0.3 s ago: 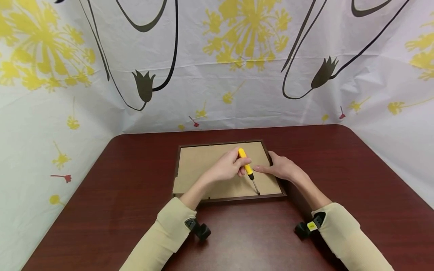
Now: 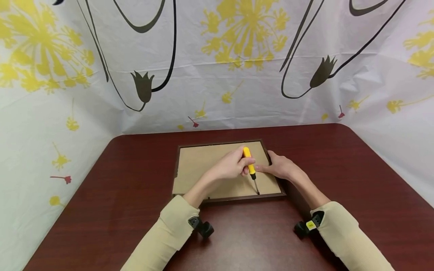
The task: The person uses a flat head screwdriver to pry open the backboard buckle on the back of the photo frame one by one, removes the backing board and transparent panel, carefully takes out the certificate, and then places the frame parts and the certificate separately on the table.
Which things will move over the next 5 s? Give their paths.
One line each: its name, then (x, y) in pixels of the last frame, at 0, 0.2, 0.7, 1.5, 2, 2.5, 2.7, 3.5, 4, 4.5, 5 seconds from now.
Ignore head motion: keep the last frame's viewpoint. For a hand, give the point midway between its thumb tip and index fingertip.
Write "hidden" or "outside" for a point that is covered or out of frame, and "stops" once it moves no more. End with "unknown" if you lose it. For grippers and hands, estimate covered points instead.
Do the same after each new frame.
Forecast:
yellow-handled flat head screwdriver: (252, 169) (255, 172) (257, 174) (255, 169) (259, 175) (255, 170) (256, 171) (260, 174) (249, 176) (238, 171) (224, 168)
left hand: (257, 161) (262, 164) (264, 170) (262, 162) (266, 170) (262, 164) (262, 165) (265, 175) (254, 170) (242, 163) (227, 160)

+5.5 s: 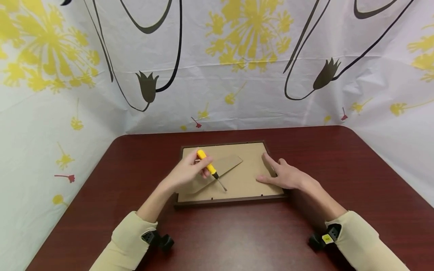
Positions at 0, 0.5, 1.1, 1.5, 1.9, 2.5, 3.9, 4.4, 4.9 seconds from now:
yellow-handled flat head screwdriver: (212, 169) (203, 171) (202, 174) (203, 174) (205, 176) (209, 184) (203, 174) (180, 165) (164, 168)
left hand: (215, 160) (207, 163) (207, 165) (209, 164) (212, 168) (216, 182) (209, 165) (187, 154) (173, 157)

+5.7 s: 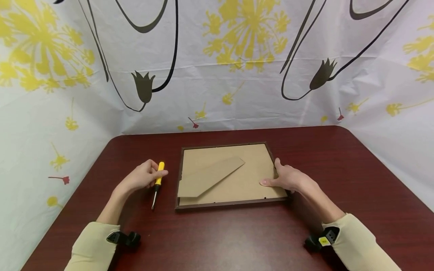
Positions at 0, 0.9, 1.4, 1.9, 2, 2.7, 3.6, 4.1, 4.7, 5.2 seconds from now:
yellow-handled flat head screwdriver: (158, 183) (159, 198) (158, 202) stops
left hand: (167, 172) (168, 189) (167, 192) (166, 185) (166, 180) (177, 166) (186, 165) stops
right hand: (274, 171) (274, 171) (274, 172) (274, 170) (275, 168) (279, 164) (258, 158) (238, 163) (233, 165) (234, 160)

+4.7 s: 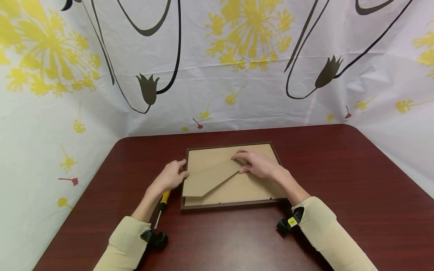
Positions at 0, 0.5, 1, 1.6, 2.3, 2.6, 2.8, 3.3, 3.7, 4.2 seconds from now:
brown backing board with stand: (237, 174) (237, 171) (246, 167) (249, 170) (248, 170) (248, 170) (249, 170) (249, 168) (251, 166) (258, 164)
right hand: (238, 165) (238, 161) (249, 159) (252, 160) (280, 151) (290, 154) (290, 156) (289, 157) (290, 149) (299, 148)

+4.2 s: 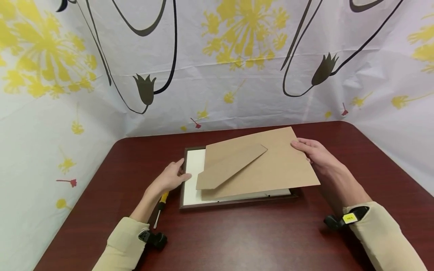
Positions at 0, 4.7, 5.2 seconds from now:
brown backing board with stand: (255, 163) (345, 153) (345, 153)
right hand: (296, 146) (379, 178) (348, 163)

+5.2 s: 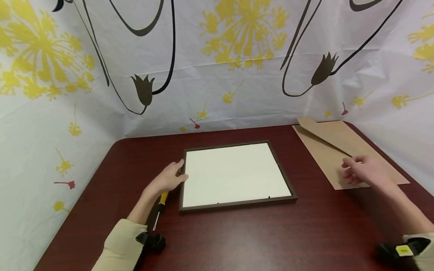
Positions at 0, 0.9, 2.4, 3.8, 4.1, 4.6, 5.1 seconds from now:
dark brown photo frame: (235, 175) (236, 180) (237, 183) (240, 187) stops
cream certificate sheet: (234, 175) (234, 175) (236, 181) (238, 181) (238, 181) (236, 181) (232, 185)
left hand: (189, 168) (190, 165) (194, 166) (199, 164) (210, 161) (230, 164) (238, 164)
right hand: (348, 164) (291, 152) (274, 157) (275, 150) (269, 147) (256, 147) (243, 156)

